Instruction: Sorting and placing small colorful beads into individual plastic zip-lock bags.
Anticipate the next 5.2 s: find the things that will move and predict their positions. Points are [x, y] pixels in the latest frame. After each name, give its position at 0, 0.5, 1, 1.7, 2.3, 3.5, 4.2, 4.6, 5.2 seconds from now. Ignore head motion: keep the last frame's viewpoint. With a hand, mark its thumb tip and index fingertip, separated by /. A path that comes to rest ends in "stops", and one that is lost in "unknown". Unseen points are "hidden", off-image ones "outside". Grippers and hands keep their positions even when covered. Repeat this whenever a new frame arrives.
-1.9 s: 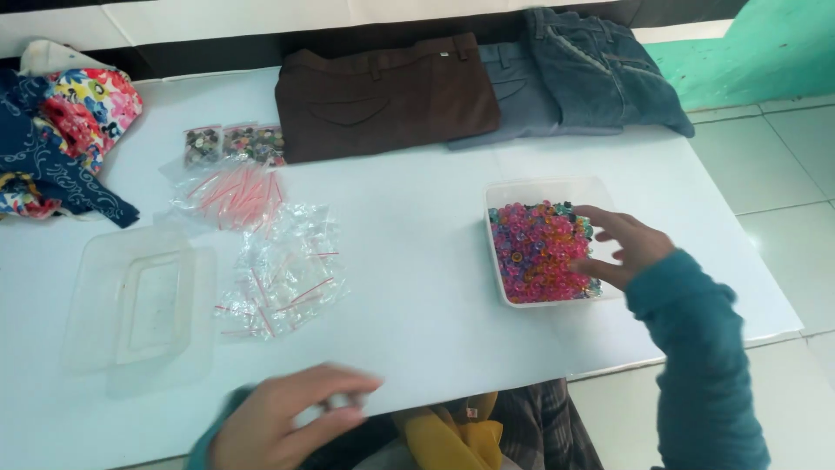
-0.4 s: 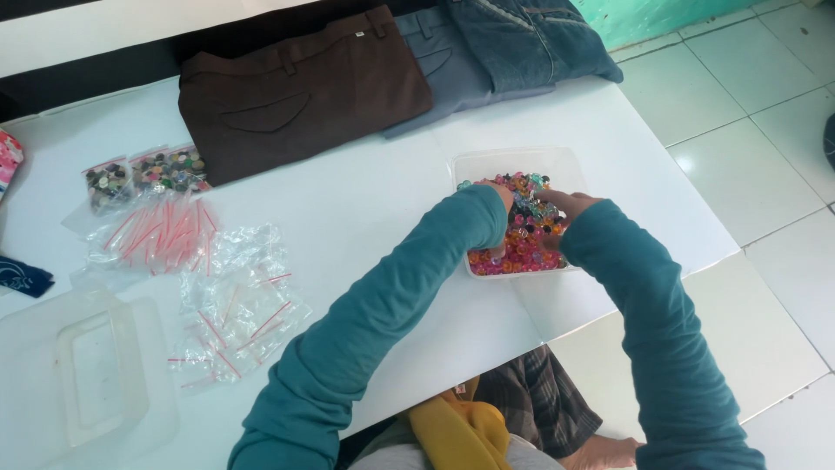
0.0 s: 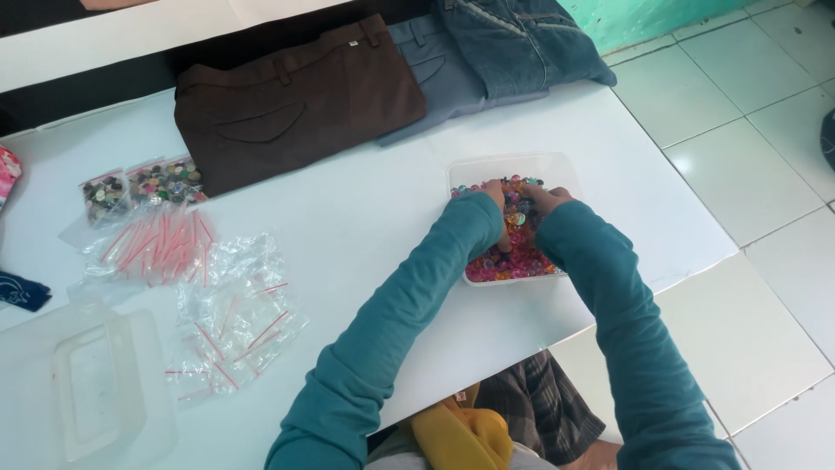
left hand: [518, 252]/[493, 206] [483, 265]/[497, 222] [532, 251]/[515, 183] [500, 251]/[497, 199] [500, 260]/[494, 200] [506, 234]/[510, 226] [535, 217]/[523, 213] [529, 219]/[516, 210] [444, 220]/[437, 210]
right hand: [537, 235]/[526, 188] [539, 229]/[527, 188] [541, 234]/[525, 194] [552, 268]/[532, 210] [547, 208]/[519, 175] [551, 228]/[541, 212] [548, 229]/[544, 218] [549, 226]/[544, 214] [484, 219]/[491, 205]

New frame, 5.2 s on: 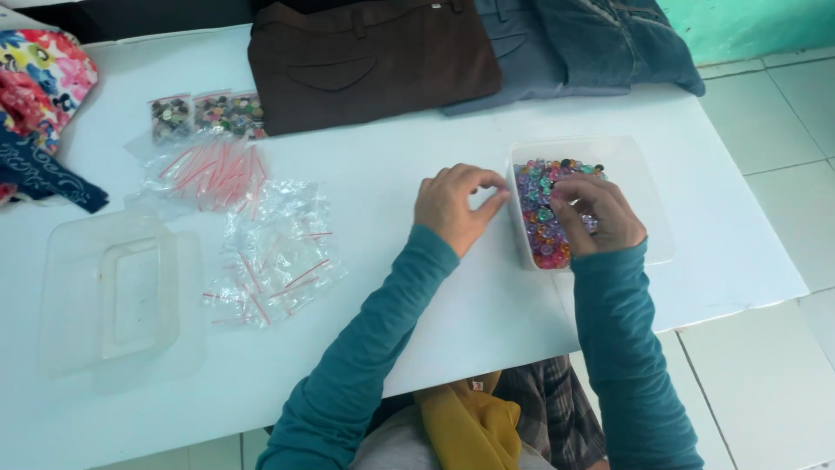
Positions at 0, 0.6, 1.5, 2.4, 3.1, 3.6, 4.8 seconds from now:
pink bead: [505, 192] [402, 194] stops
pink bead: [553, 193] [420, 193] [411, 197] stops
left hand: [505, 196]/[500, 184] [406, 197]/[400, 192] [388, 201]/[393, 180] [722, 455]/[734, 411] [544, 172]/[540, 168] [539, 177]/[542, 176] [421, 201]/[409, 201]
right hand: [547, 202]/[559, 188] [421, 196]/[420, 188] [414, 194]/[406, 179] unknown

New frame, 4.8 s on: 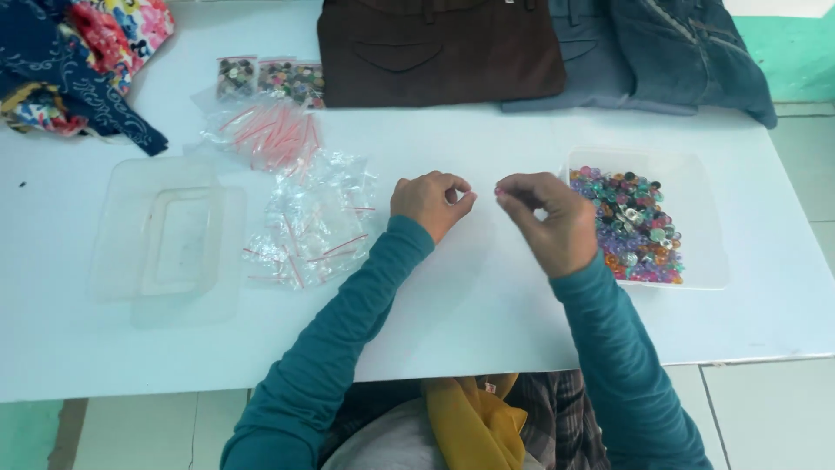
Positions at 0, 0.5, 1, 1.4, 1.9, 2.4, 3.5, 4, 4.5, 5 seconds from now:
pink bead: [471, 196] [450, 208] stops
pink bead: [500, 191] [459, 208] stops
pink bead: hidden hidden hidden hidden hidden hidden hidden [489, 213] [453, 231] [454, 234]
pink bead: hidden hidden hidden hidden hidden hidden hidden [568, 221] [471, 226] [466, 232]
left hand: [478, 192]/[465, 191] [452, 208]/[443, 202] [452, 187]/[451, 179] [456, 197]/[453, 186] [479, 183]/[482, 170] [582, 208]/[579, 204] [580, 211]/[572, 215] [489, 212]/[487, 208] [448, 232]/[447, 229] [449, 232]/[446, 231]
right hand: [504, 196]/[504, 180] [463, 209]/[460, 200] [461, 190]/[460, 178] [469, 194]/[468, 183] [494, 197]/[488, 179] [579, 232]/[583, 216] [616, 229]/[616, 220] [572, 221]/[575, 209] [473, 228]/[473, 219] [469, 233]/[468, 224]

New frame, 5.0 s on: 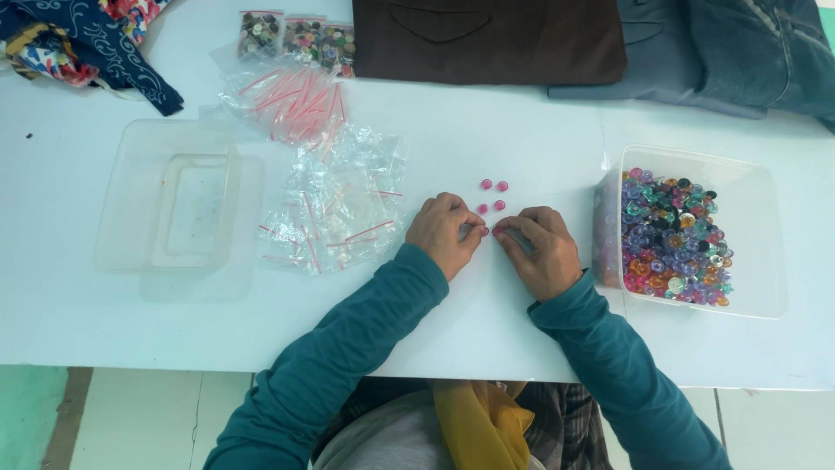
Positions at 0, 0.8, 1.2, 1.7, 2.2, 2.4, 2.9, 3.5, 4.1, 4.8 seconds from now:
pink bead: hidden hidden hidden hidden hidden hidden [588, 237] [474, 259] stops
pink bead: hidden hidden hidden hidden hidden hidden [651, 264] [499, 261] [491, 257] hidden
left hand: [480, 230]/[476, 228] [582, 251]/[587, 241] [639, 269]/[632, 269] [643, 234]/[652, 221] [637, 244]/[637, 243] [653, 250]/[647, 243] [596, 246]/[591, 234] [475, 266]/[471, 255] [476, 262]/[472, 249] [505, 254]/[503, 241]
right hand: [502, 234]/[502, 224] [609, 273]/[605, 259] [654, 285]/[663, 259] [688, 267]/[690, 253] [654, 276]/[658, 263] [666, 277]/[670, 261] [660, 272]/[671, 256] [499, 264]/[498, 253] [493, 261]/[491, 251] [527, 272]/[523, 263]

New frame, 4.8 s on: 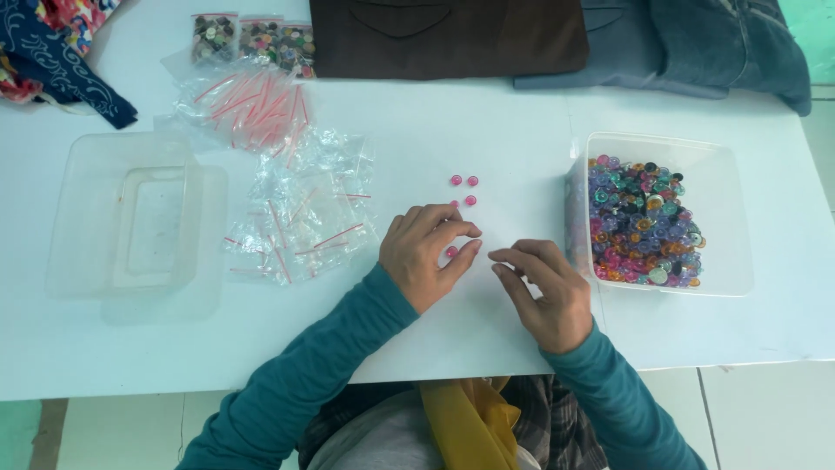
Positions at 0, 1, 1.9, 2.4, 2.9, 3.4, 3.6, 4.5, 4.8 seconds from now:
pink bead: hidden hidden hidden [505, 246] [451, 270] stops
pink bead: hidden hidden hidden [645, 225] [480, 274] [469, 272] [469, 269] hidden hidden
left hand: [479, 246]/[476, 233] [611, 226]/[600, 233] [612, 227]/[612, 218] [510, 258]/[503, 248] [449, 281]/[446, 265] [452, 281]/[445, 265] [451, 283]/[446, 263] [289, 264]/[289, 257] [286, 263]/[286, 253]
right hand: [501, 263]/[497, 254] [642, 249]/[634, 231] [641, 241]/[638, 228] [652, 233]/[653, 220] [484, 277]/[478, 269] [474, 276]/[470, 266] [473, 277]/[470, 264] [343, 245]/[333, 223] [343, 230]/[341, 227]

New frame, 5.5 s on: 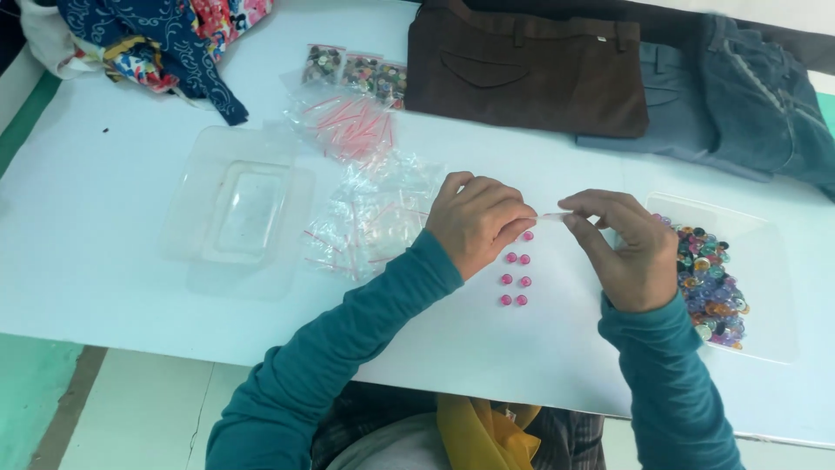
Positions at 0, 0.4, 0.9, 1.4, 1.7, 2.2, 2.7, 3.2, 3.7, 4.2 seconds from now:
small clear zip-lock bag: [549, 217] [527, 199] [517, 215] [514, 222] stops
left hand: [530, 220]/[525, 218] [508, 205]/[502, 203] [505, 214]/[497, 221] [503, 212]/[493, 224] [502, 216]/[495, 222] [503, 221]/[493, 222] [505, 225]/[493, 229] [506, 218]/[492, 235] [530, 249]/[534, 205] [524, 242]/[524, 207]
right hand: [568, 216]/[568, 203] [550, 215]/[554, 204] [520, 236]/[531, 219] [515, 244]/[527, 231] [519, 240]/[529, 227] [521, 244]/[526, 235] [517, 249]/[522, 231] [508, 249]/[518, 236] [519, 242]/[524, 247] [545, 225]/[533, 222]

